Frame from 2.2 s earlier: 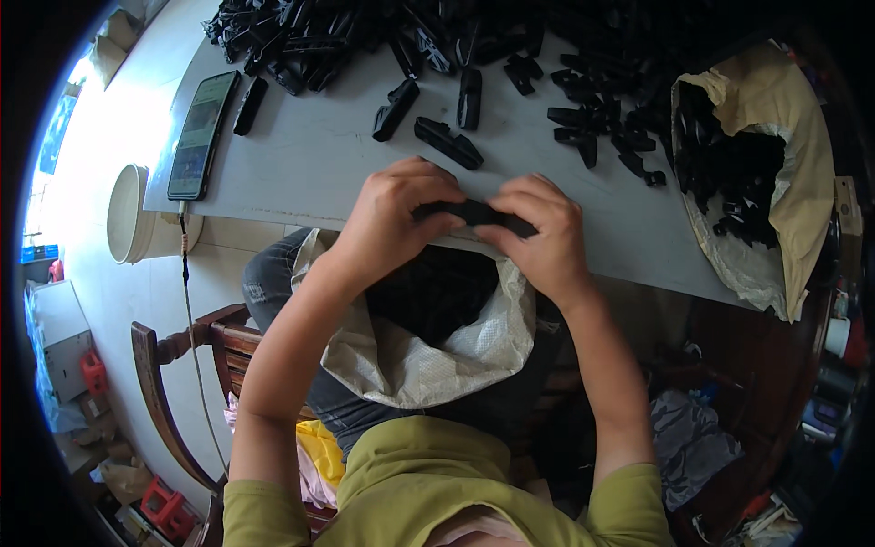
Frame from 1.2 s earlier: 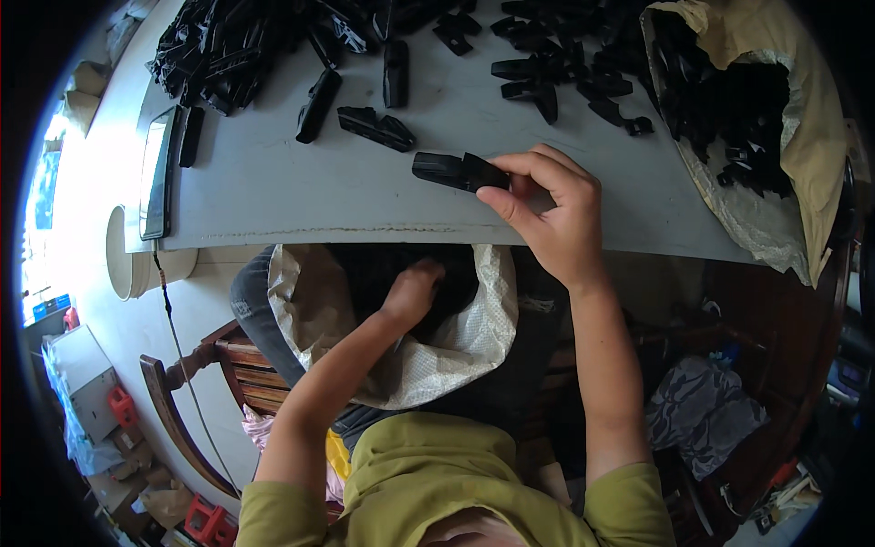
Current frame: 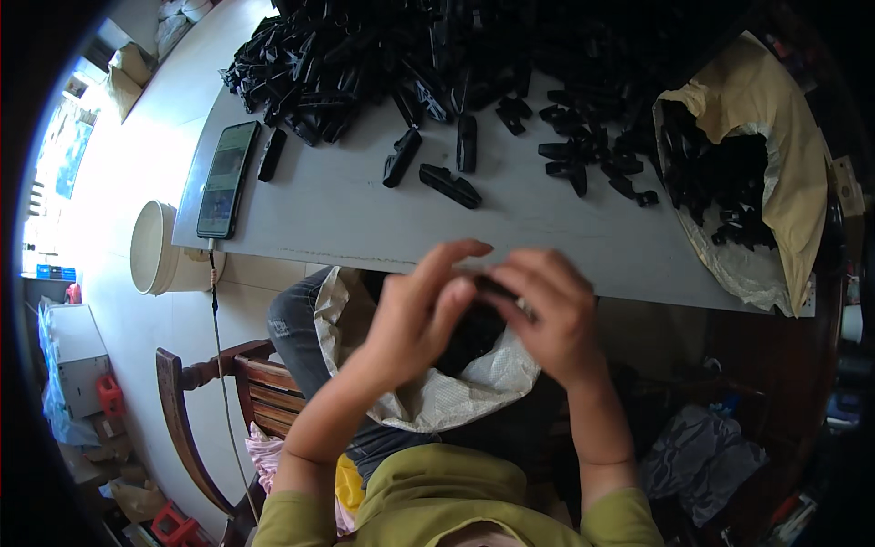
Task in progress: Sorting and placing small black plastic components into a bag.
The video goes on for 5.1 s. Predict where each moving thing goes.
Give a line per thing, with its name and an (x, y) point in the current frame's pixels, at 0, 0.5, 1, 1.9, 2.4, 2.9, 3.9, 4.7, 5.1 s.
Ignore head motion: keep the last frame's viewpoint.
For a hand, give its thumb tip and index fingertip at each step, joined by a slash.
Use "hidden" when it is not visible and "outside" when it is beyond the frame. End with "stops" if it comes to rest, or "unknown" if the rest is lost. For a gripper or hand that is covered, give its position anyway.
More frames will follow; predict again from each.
long black plastic clip: (450, 186) (439, 205) (452, 235) (464, 228) (464, 229) (468, 235) (474, 268) stops
long black plastic clip: (402, 157) (402, 157) (402, 157) (402, 157) (402, 157) (402, 157) (465, 218) (472, 235) (485, 250)
long black plastic clip: (466, 144) (466, 144) (466, 144) (466, 144) (466, 144) (466, 144) (466, 144) (466, 144) (484, 180)
small black plastic cap: hidden (523, 234) (491, 236) (517, 247) (529, 228) (509, 242) hidden hidden hidden
left hand: (463, 271)/(465, 246) (444, 235)/(435, 204) (451, 246)/(454, 221) (452, 240)/(453, 218) (452, 242)/(455, 219) (449, 248)/(457, 226) (460, 237)/(465, 210) (461, 239)/(469, 219) (469, 197)/(479, 167)
right hand: (496, 292)/(498, 265) (529, 244)/(529, 219) (473, 235)/(477, 207) (514, 250)/(512, 230) (529, 236)/(526, 217) (503, 256)/(504, 223) (511, 214)/(502, 187) (503, 238)/(499, 215) (539, 189)/(536, 169)

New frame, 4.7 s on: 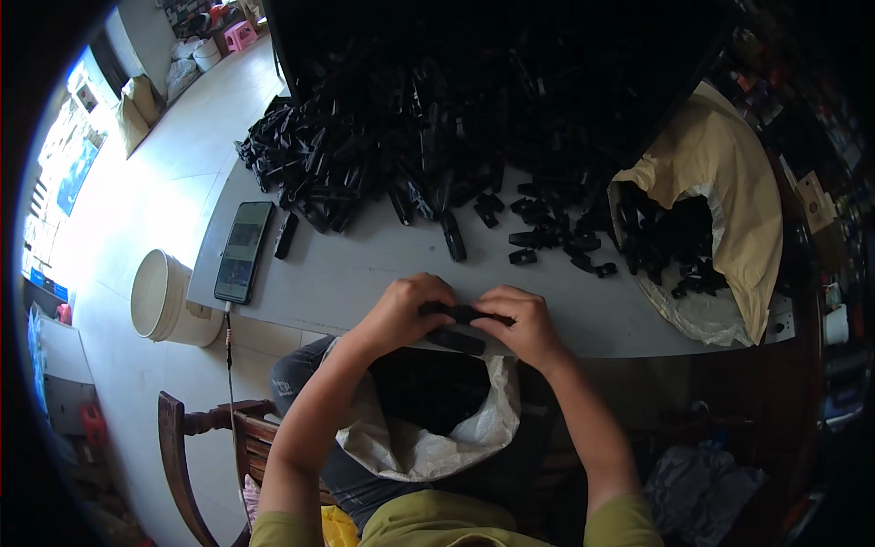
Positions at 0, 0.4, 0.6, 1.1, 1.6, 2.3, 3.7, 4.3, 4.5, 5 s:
long black plastic clip: (454, 237) (465, 267) (461, 286) (466, 309) (466, 309) (466, 309) hidden hidden hidden hidden
long black plastic clip: (401, 204) (401, 204) (401, 204) (401, 204) (426, 262) (457, 275) (458, 302) (458, 302) (458, 302) hidden
long black plastic clip: hidden hidden hidden hidden (424, 213) (424, 213) (441, 237) (460, 282) (460, 288) (459, 326)
small black plastic cap: (522, 256) (516, 264) (491, 283) hidden hidden hidden hidden hidden hidden hidden
small black plastic cap: hidden hidden hidden (519, 239) (509, 267) (521, 284) hidden hidden hidden hidden
small black plastic cap: hidden hidden hidden hidden hidden hidden (500, 228) (506, 286) (495, 292) hidden
left hand: (447, 317)/(453, 300) (453, 281)/(461, 255) (449, 297)/(456, 278) (439, 282)/(445, 265) (420, 271)/(423, 252) (443, 286)/(450, 266) (435, 261)/(439, 240) (441, 285)/(451, 268) (445, 294)/(455, 276) (432, 328)/(441, 312)
right hand: (482, 315)/(478, 295) (512, 271)/(509, 255) (491, 293)/(491, 274) (496, 280)/(502, 259) (503, 265)/(515, 254) (517, 273)/(532, 264) (493, 240)/(495, 219) (492, 293)/(494, 275) (486, 300)/(487, 284) (465, 322)/(471, 303)

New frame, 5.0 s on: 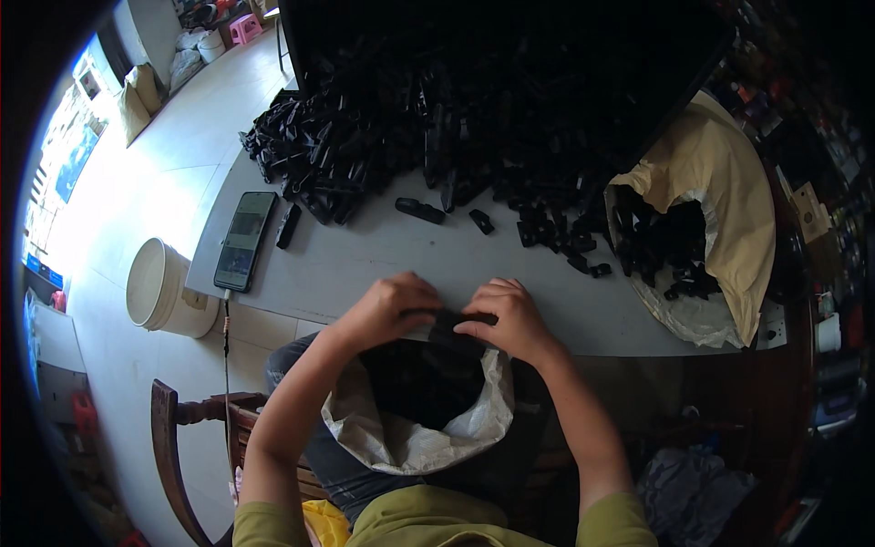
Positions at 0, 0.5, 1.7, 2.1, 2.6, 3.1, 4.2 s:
long black plastic clip: (420, 211) (432, 235) (442, 349) hidden hidden hidden hidden
long black plastic clip: (288, 226) (288, 226) (301, 212) (334, 241) (361, 264) (448, 305) hidden
small black plastic cap: (481, 222) (505, 255) hidden hidden hidden hidden hidden
small black plastic cap: hidden hidden hidden (510, 243) (521, 290) (481, 300) hidden
left hand: (431, 321)/(441, 306) (411, 243)/(416, 225) (318, 219)/(304, 199) (347, 267)/(335, 263) (371, 284)/(364, 269) (448, 313)/(449, 293) (507, 199)/(507, 166)
right hand: (464, 317)/(471, 299) (496, 256)/(504, 245) (502, 282)/(513, 259) (506, 252)/(513, 242) (514, 294)/(519, 281) (478, 310)/(482, 291) (460, 353)/(459, 328)

